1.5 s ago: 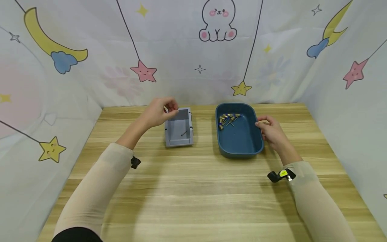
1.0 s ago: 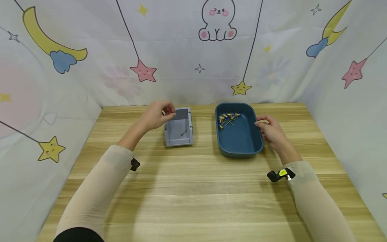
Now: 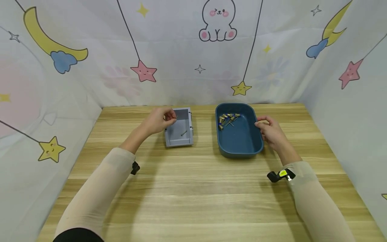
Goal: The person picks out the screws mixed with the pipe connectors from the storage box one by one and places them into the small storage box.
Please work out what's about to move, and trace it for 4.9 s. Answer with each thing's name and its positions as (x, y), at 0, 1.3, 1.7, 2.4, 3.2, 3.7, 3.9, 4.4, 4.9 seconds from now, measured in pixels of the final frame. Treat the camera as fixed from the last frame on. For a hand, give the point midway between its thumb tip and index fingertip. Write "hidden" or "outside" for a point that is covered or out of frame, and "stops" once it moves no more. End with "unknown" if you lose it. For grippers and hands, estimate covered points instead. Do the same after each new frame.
small dark screw: (164, 117) (182, 132) stops
left hand: (173, 120) (174, 119) (175, 119) (178, 119) (187, 119) (194, 117) (197, 117) (200, 116) (206, 115)

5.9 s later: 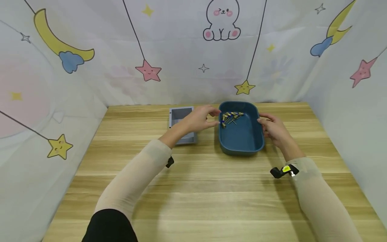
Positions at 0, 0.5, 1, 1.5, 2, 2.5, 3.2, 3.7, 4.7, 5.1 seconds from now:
left hand: (216, 118) (221, 119) (225, 121) (228, 123) stops

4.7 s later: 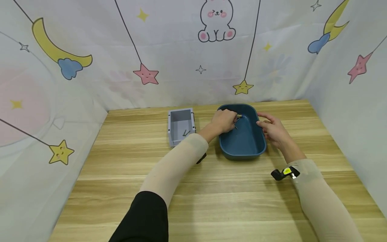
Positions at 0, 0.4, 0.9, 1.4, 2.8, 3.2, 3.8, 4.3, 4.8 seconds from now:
left hand: (229, 123) (230, 123) (234, 124) (235, 126) (232, 123) (228, 119) (225, 119) (224, 119) (219, 119)

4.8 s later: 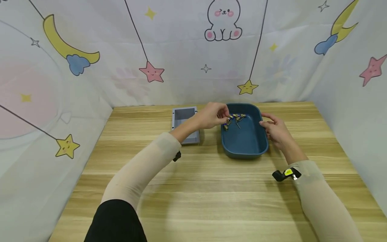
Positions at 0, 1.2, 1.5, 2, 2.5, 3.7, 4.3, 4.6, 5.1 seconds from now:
long silver screw: hidden (204, 109) (202, 108) (196, 105) (193, 105) (183, 108) (180, 111) stops
left hand: (223, 118) (208, 115) (206, 114) (201, 112) (197, 112) (187, 114) (183, 116) stops

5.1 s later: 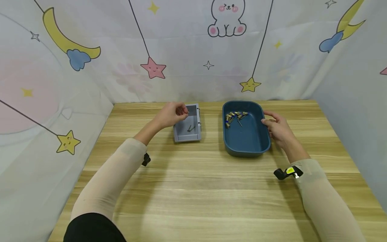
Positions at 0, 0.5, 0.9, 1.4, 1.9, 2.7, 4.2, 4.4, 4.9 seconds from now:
long silver screw: (183, 111) (183, 111) (189, 117) stops
left hand: (184, 116) (184, 115) (185, 116) (187, 115) (190, 114) (200, 112) (219, 108) (220, 108) (228, 109)

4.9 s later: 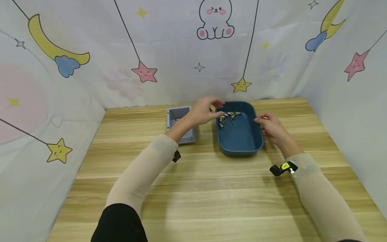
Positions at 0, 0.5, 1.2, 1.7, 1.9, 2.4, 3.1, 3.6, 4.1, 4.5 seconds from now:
left hand: (220, 109) (224, 111) (229, 113) (232, 114) (232, 115) (234, 117) (234, 120) (233, 122) (233, 123) (231, 125)

